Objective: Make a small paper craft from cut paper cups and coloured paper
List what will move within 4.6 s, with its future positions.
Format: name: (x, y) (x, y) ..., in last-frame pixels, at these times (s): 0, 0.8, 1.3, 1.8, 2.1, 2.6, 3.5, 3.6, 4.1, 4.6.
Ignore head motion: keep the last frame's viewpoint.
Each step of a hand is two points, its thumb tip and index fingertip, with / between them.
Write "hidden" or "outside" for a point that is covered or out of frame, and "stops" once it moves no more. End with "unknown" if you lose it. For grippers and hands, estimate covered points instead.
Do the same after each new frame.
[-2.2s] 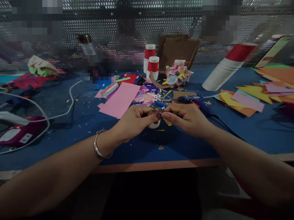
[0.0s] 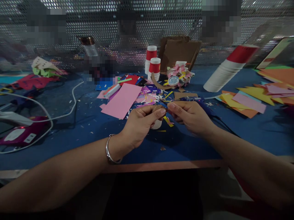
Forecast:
small brown cardboard piece: (163, 110) (163, 113) (164, 110) (150, 110) (154, 119) (155, 122) (158, 126) stops
dark-handled scissors: (168, 107) (168, 110) (172, 105) (177, 113) (176, 114) (177, 115) (178, 114) (177, 112) stops
large pink paper sheet: (122, 101) (122, 101) (122, 101) (122, 101) (122, 101) (122, 101) (122, 101) (122, 101) (126, 91) (139, 76)
left hand: (169, 109)/(161, 119) (172, 113)/(164, 122) (169, 112)/(159, 122) (155, 107)/(152, 110) (159, 116)/(160, 111) (157, 116)/(158, 116) (160, 130)/(159, 112) (146, 110)/(145, 99) (127, 104)/(125, 97) (125, 71)/(126, 70)
right hand: (168, 102)/(176, 117) (165, 113)/(170, 120) (170, 101)/(182, 115) (169, 114)/(177, 117) (169, 116)/(177, 115) (171, 115)/(177, 114) (172, 115)/(177, 111) stops

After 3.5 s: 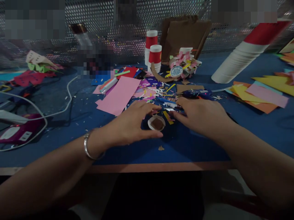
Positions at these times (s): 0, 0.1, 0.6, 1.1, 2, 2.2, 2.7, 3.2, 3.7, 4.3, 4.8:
dark-handled scissors: (179, 110) (179, 108) (179, 107) (178, 107) (178, 106) (178, 106) (178, 96) (181, 91) (185, 88) (185, 86) (177, 96)
large pink paper sheet: (119, 95) (119, 95) (121, 84) (132, 67) (126, 74) stops
purple paper strip: hidden hidden hidden hidden hidden hidden (151, 89) (164, 93) (162, 90) (161, 89) (153, 90)
left hand: (158, 128)/(158, 108) (143, 106)/(142, 93) (124, 100)/(122, 92) (118, 61)/(120, 60) (143, 102)/(139, 99) (141, 103)/(140, 101) (144, 89)/(143, 87) (159, 91)/(161, 88) (151, 92)/(150, 91) (166, 91)/(164, 92) (156, 94)/(153, 92)
right hand: (173, 110)/(179, 107) (173, 109)/(180, 106) (171, 108)/(179, 105) (171, 109)/(178, 105) (170, 109)/(176, 105) (171, 108)/(176, 105) (168, 100)/(179, 104) (172, 95)/(176, 99) (175, 95)/(179, 97) (171, 92)/(177, 96) (171, 95)/(174, 106)

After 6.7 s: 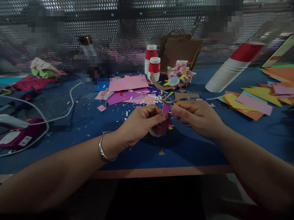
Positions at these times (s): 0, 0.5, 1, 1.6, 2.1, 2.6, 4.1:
purple paper strip: (164, 119) (165, 109) (162, 108) (156, 109) (151, 105) (158, 107) (147, 112)
left hand: (173, 114)/(167, 120) (171, 111)/(164, 118) (166, 111)/(161, 116) (162, 109)/(154, 107) (157, 106)/(153, 97) (160, 115)/(167, 99) (143, 120)/(152, 112)
right hand: (170, 108)/(182, 122) (173, 106)/(183, 119) (171, 107)/(182, 122) (172, 104)/(181, 118) (168, 110)/(178, 121) stops

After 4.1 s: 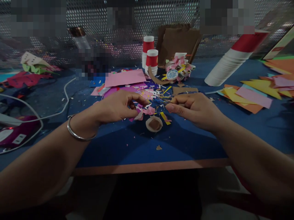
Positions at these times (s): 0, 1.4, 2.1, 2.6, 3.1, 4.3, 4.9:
dark-handled scissors: (170, 102) (175, 100) (168, 103) (166, 103) (167, 102) (168, 101) (173, 110)
purple paper strip: (143, 107) (159, 102) (158, 103) (157, 105) (158, 105) (158, 104) (151, 97)
left hand: (140, 115)/(149, 108) (159, 106)/(153, 93) (158, 107)/(149, 88) (157, 108)/(149, 92) (156, 106)/(150, 94) (158, 107)/(147, 93) (148, 101)/(142, 89)

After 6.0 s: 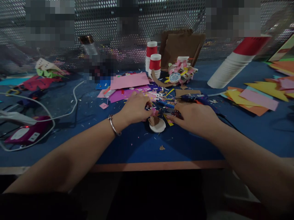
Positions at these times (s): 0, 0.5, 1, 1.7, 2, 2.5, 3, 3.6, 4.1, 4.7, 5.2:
dark-handled scissors: (175, 114) (175, 114) (176, 116) (175, 122) stops
purple paper strip: (149, 106) (152, 97) (149, 95) (144, 88) (143, 85) (156, 86) (155, 87) (151, 98) stops
blue pen: (168, 106) (168, 106) (168, 106) (175, 104) (187, 89) (179, 64) (166, 97) (174, 97) (171, 101) (172, 101) (177, 100)
left hand: (153, 111)/(150, 110) (153, 101)/(151, 101) (151, 94)/(144, 94) (147, 92)/(144, 91) (145, 87)/(142, 91) (155, 86)/(149, 91) (159, 88)/(152, 95) (156, 97)/(150, 99) (154, 98)/(150, 99) (155, 99)/(150, 99) (152, 97)/(147, 98)
right hand: (169, 115)/(176, 114) (169, 116)/(177, 114) (169, 116)/(180, 117) (179, 107)/(181, 105) (191, 90)/(189, 91) (184, 63)/(186, 66) (162, 99)/(160, 94) (170, 99)/(166, 97) (168, 103)/(163, 102) (168, 103)/(163, 103) (172, 100)/(166, 100)

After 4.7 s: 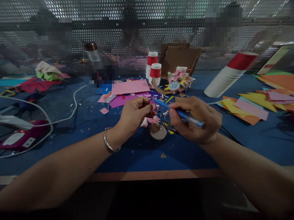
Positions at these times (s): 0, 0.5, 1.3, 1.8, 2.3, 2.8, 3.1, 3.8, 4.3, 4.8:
purple paper strip: (153, 106) (152, 105) (153, 106) (153, 107) (151, 101) (159, 102) (158, 106) (154, 106) (155, 106) (153, 103)
blue pen: (178, 112) (183, 112) (180, 113) (179, 114) (184, 109) (182, 106) (188, 105) (184, 113) (184, 113) (188, 110)
left hand: (157, 107)/(152, 107) (154, 104)/(150, 105) (156, 106)/(152, 106) (155, 107)/(153, 106) (155, 102)/(151, 104) (168, 105)/(158, 109) (163, 108)/(158, 109) (158, 105)/(152, 107) stops
right hand: (171, 112)/(167, 112) (175, 110)/(171, 110) (172, 111)/(170, 111) (171, 112)/(169, 113) (176, 107)/(175, 106) (175, 105)/(174, 105) (180, 104)/(179, 103) (176, 109)/(173, 112) (176, 109)/(174, 111) (180, 108)/(178, 107)

